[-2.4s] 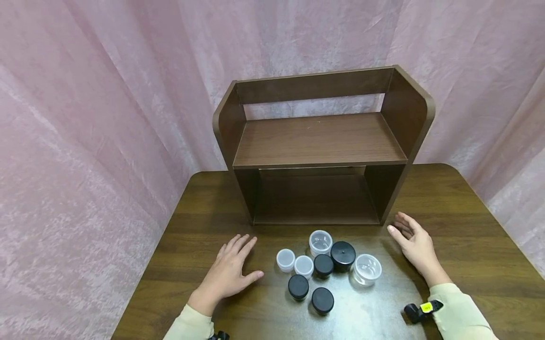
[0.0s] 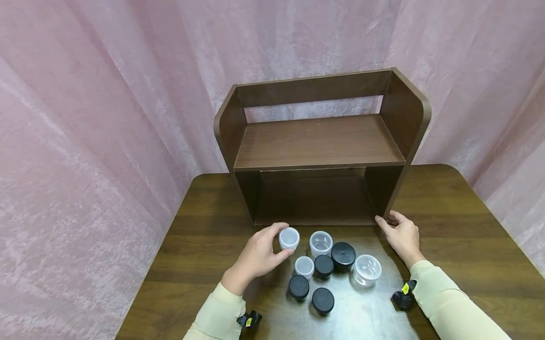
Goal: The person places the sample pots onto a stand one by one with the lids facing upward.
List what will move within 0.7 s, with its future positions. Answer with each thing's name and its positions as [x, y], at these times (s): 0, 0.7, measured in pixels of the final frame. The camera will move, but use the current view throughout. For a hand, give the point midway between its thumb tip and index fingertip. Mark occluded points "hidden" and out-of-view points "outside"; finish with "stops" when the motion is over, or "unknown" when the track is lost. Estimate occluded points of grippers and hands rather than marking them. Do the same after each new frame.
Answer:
small translucent sample pot: [290, 240] [328, 195]
left hand: [288, 238] [327, 194]

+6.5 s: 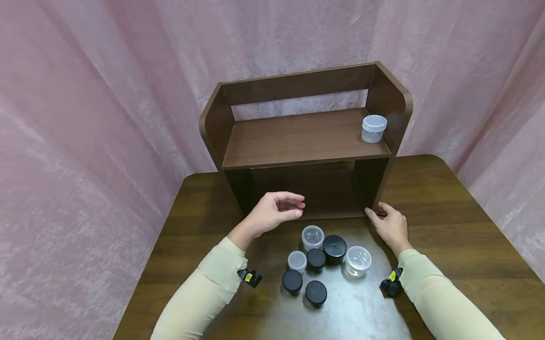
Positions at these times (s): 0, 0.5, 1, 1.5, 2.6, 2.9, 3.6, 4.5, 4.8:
small black sample pot: [292, 282] [292, 282] [292, 282] [293, 282] [288, 277] [285, 270] [283, 245] [327, 198] [346, 180]
left hand: [301, 208] [279, 253] [285, 275] [289, 280] [284, 274] [282, 268] [278, 244] [321, 195] [340, 177]

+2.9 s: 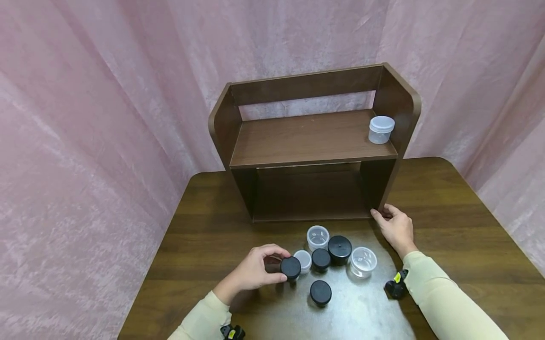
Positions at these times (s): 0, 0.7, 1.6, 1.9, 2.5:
small black sample pot: [290, 269] [289, 244] [333, 197] [353, 180] [372, 146]
left hand: [287, 267] [284, 242] [327, 195] [347, 177] [367, 141]

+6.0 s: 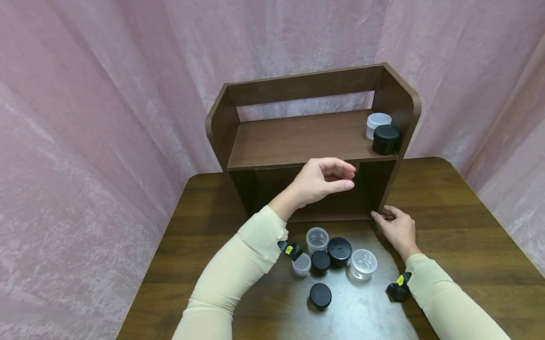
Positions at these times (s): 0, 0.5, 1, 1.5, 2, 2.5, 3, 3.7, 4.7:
small black sample pot: [320, 297] [320, 297] [320, 297] [320, 297] [320, 297] [320, 297] [320, 296] [322, 292] [323, 216]
left hand: [350, 179] [325, 199] [308, 232] [304, 268] [312, 286] [316, 295] [316, 295] [317, 290] [317, 214]

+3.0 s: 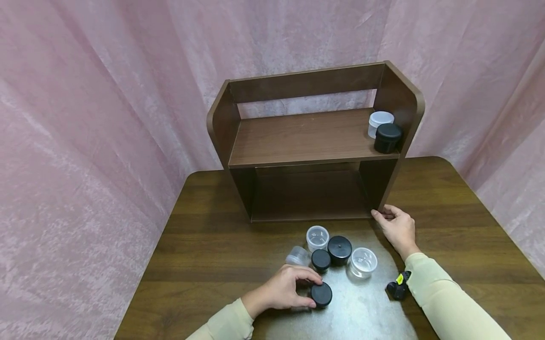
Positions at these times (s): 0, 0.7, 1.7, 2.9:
small black sample pot: [321, 295] [323, 291] [326, 214] [356, 129]
left hand: [317, 294] [318, 289] [320, 212] [350, 122]

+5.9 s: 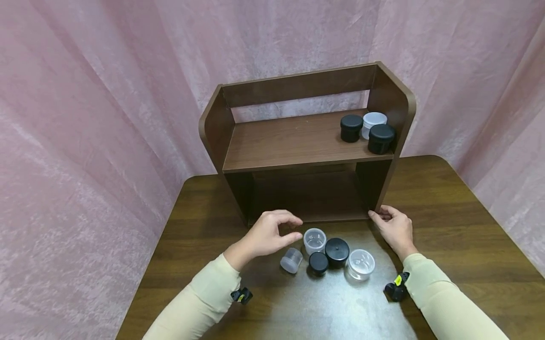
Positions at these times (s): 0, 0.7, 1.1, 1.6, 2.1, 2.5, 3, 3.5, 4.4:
small translucent sample pot: [291, 261] [297, 264] [297, 264] [288, 259] [277, 246] [277, 247] [277, 245] [281, 242] [293, 223]
left hand: [299, 229] [294, 264] [296, 262] [286, 252] [275, 241] [275, 245] [276, 245] [279, 240] [290, 221]

